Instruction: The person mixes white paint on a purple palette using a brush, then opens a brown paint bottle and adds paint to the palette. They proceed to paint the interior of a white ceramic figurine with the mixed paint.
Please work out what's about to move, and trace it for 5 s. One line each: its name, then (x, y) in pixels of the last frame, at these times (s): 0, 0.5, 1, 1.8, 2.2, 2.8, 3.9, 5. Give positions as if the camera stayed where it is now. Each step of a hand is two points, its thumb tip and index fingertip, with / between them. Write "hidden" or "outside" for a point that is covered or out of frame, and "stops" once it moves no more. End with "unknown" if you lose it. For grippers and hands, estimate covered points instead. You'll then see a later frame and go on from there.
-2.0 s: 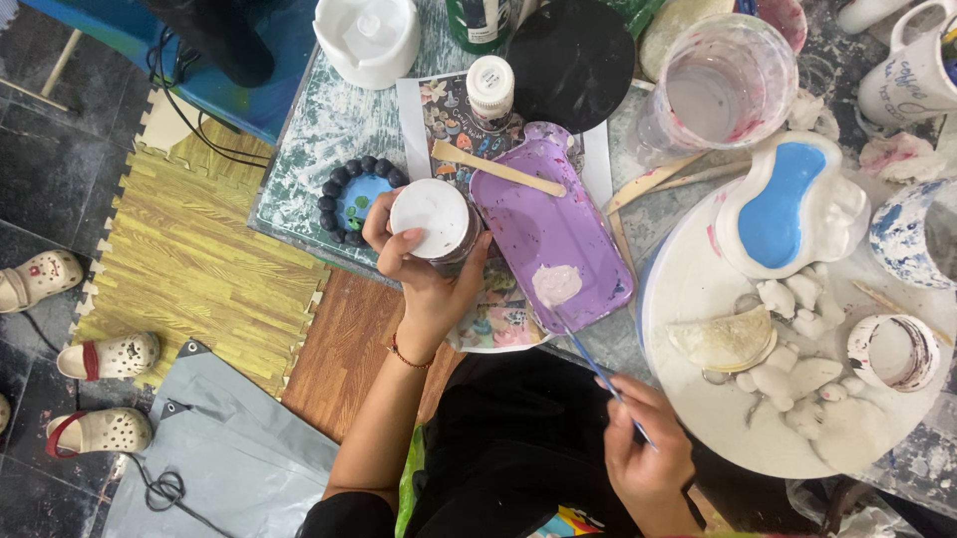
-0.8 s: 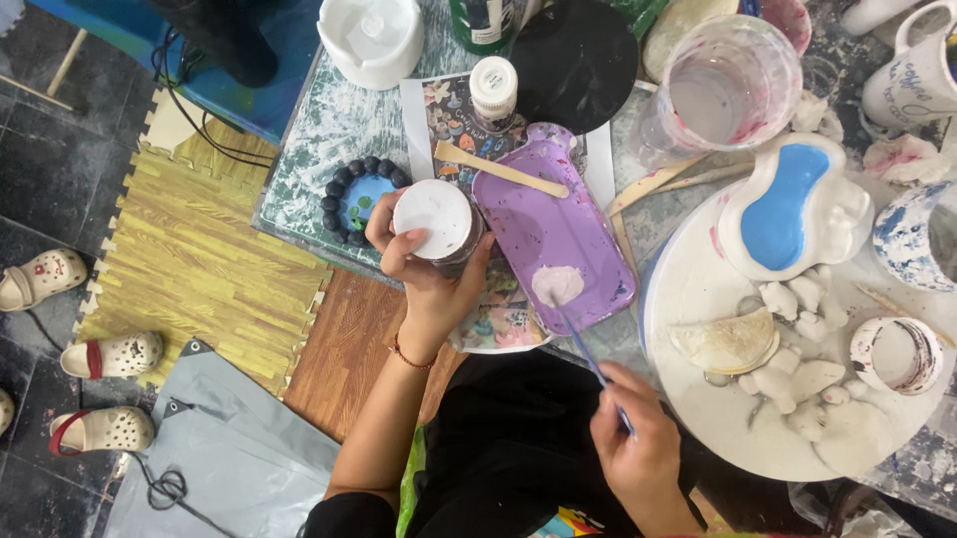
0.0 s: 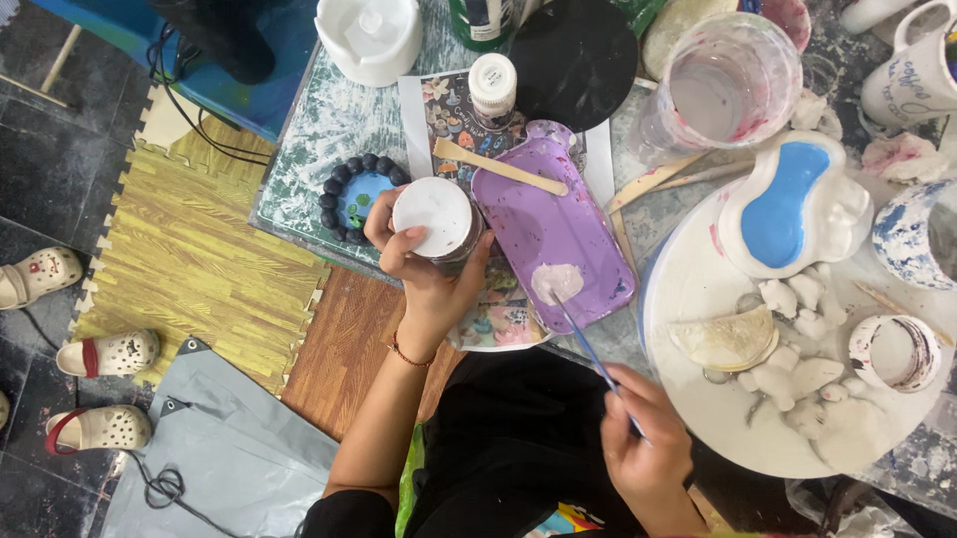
left hand: (485, 232)/(416, 230) (484, 234)/(416, 230) (483, 234)/(414, 230) (484, 233)/(412, 230) (485, 233)/(413, 230) (484, 231)/(412, 227) (487, 233)/(405, 218) (487, 231)/(387, 182)

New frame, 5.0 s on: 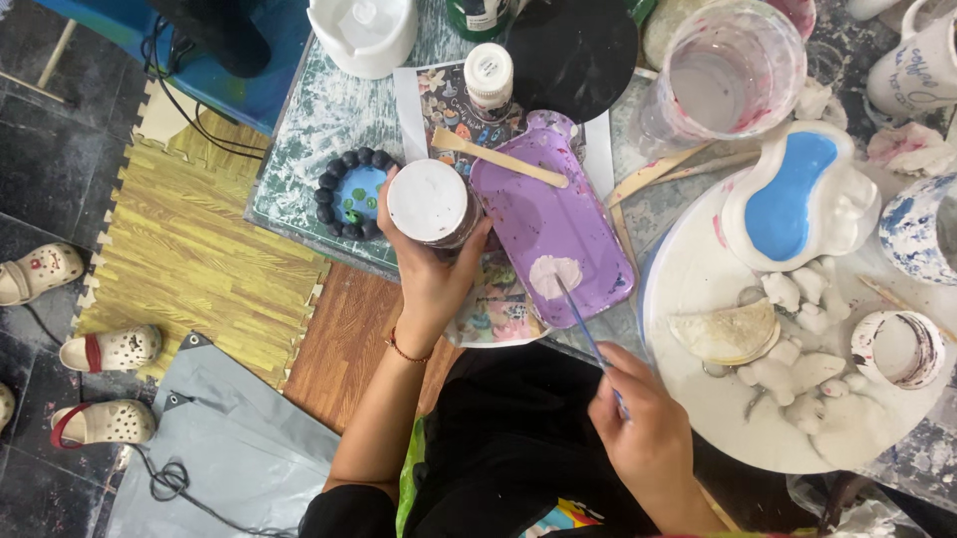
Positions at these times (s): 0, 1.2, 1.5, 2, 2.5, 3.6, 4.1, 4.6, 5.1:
blue-handled paintbrush: (592, 345) (591, 352) (589, 347) (606, 357) (839, 465) (855, 473) outside outside outside
white ceramic figurine with blue interior: (799, 196) (799, 196) (799, 196) (799, 196) (799, 196) (798, 208) (872, 238) (791, 344) (814, 383)
left hand: (488, 227)/(387, 177) (474, 228)/(390, 216) (442, 254)/(411, 263) (566, 279)/(581, 244) (715, 292)/(844, 215) (720, 270)/(927, 130) (777, 341)/(892, 120) (768, 446)/(730, 259) (761, 458)/(677, 225)
right hand: (604, 382)/(623, 375) (605, 389)/(620, 375) (606, 384)/(614, 367) (624, 395)/(631, 379) outside/(874, 516) outside/(859, 531) outside (918, 446)/outside (910, 434)/outside

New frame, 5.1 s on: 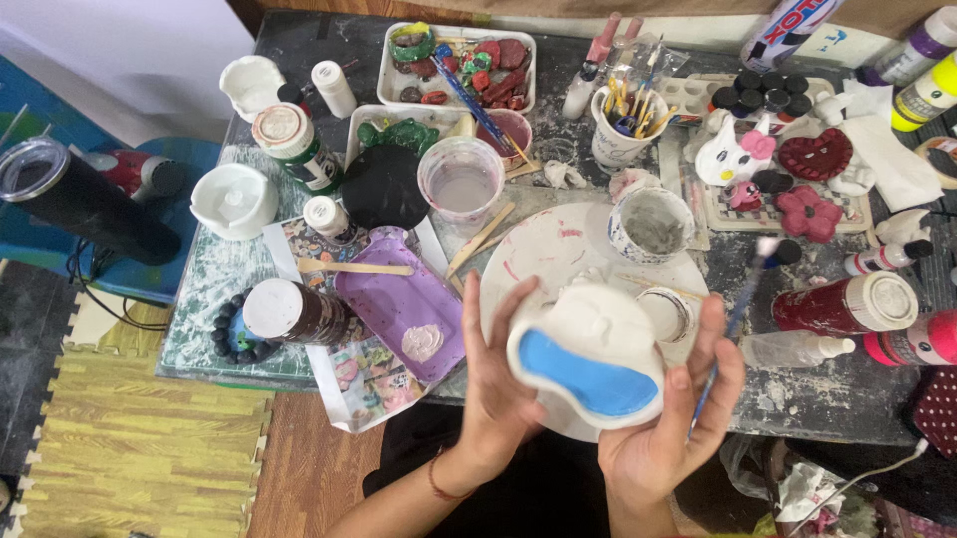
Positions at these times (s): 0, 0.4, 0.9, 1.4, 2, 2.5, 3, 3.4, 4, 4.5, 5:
blue-handled paintbrush: (733, 326) (733, 327) (787, 352) (792, 501) (770, 499) (754, 502) (748, 506) (747, 508) (765, 515) (738, 512) (738, 516)
white ceramic figurine with blue interior: (586, 356) (587, 387) (581, 378) (611, 396) (640, 396) stops
left hand: (554, 418)/(482, 279) (498, 343)/(589, 337) (517, 341)/(598, 330) (554, 364)/(624, 353) (595, 360)/(661, 340) (595, 379)/(659, 346) (596, 391)/(661, 351) (596, 387)/(661, 350) stops
right hand: (680, 374)/(714, 341) (682, 385)/(715, 344) (787, 441)/(793, 396) (864, 529)/(785, 500) (825, 515)/(775, 489) (794, 512)/(765, 481) (792, 515)/(770, 486) (774, 515)/(753, 490) (804, 534)/(775, 503) outside/(774, 521) (740, 527)/outside

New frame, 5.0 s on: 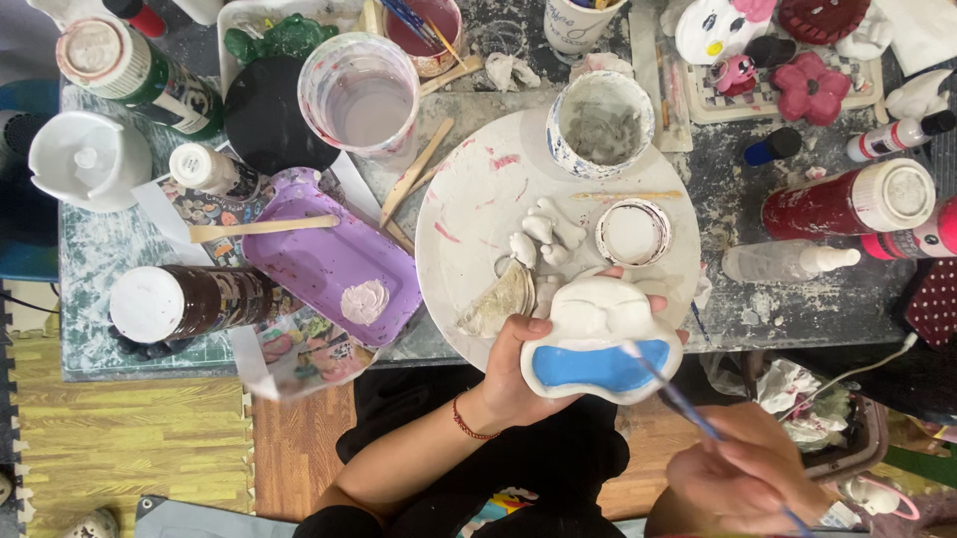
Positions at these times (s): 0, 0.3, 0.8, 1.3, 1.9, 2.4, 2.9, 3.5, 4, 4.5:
blue-handled paintbrush: (713, 433) (671, 445) (696, 447) (726, 445) (721, 439) (749, 444) (767, 426) (807, 430) (824, 425) (804, 443)
right hand: (715, 444)/(750, 497) (709, 476)/(706, 454) (725, 460)/(743, 430) (786, 480)/(769, 437) (754, 467)/(742, 432) (763, 460)/(746, 418) (801, 435)/(780, 398) (832, 428)/(810, 404) (857, 419)/(830, 394) (826, 445)/(808, 404)

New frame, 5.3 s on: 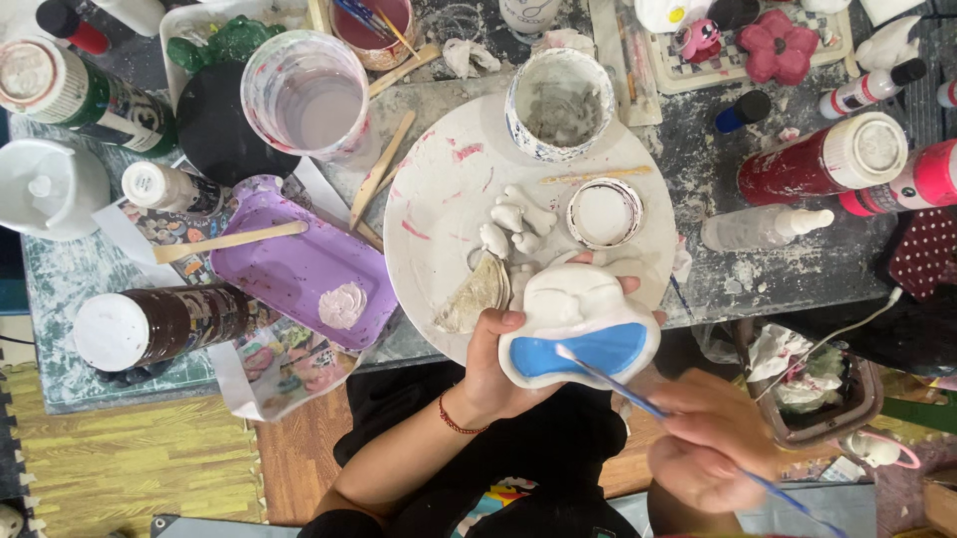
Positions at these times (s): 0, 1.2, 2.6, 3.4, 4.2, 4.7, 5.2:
blue-handled paintbrush: (688, 430) (633, 434) (669, 425) (700, 419) (700, 437) (754, 422) (786, 419)
left hand: (522, 314)/(596, 253) (506, 301)/(591, 257) (505, 289)/(595, 251) (508, 288)/(600, 251) (510, 292)/(597, 253) (513, 296)/(598, 253) (516, 303)/(595, 254)
right hand: (712, 436)/(698, 415) (657, 457)/(646, 425) (693, 438)/(691, 410) (738, 445)/(734, 407) (736, 458)/(730, 435) (800, 463)/(797, 417) (825, 430)/(813, 401)

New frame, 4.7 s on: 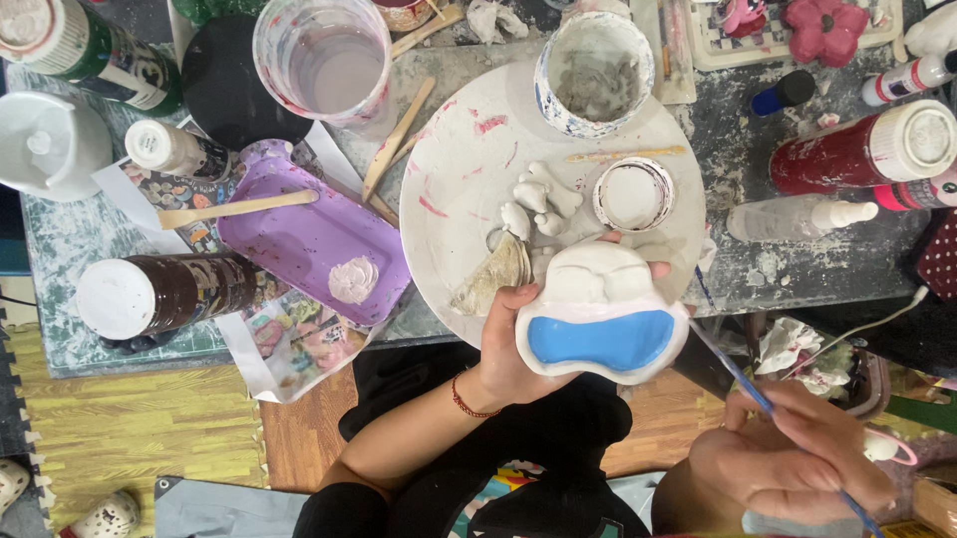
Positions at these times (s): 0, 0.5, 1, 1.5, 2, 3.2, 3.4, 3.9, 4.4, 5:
blue-handled paintbrush: (778, 418) (814, 418) (829, 366) (818, 366) (794, 361) (733, 412) (664, 427) (780, 420) (682, 419) (723, 414)
right hand: (825, 463)/(824, 416) (858, 433)/(844, 401) (902, 388)/(884, 353) (870, 374)/(851, 349) (824, 359)/(786, 337) (781, 428)/(780, 419) (698, 475)/(701, 444) (799, 436)/(799, 410) (706, 448)/(698, 409) (770, 446)/(763, 401)

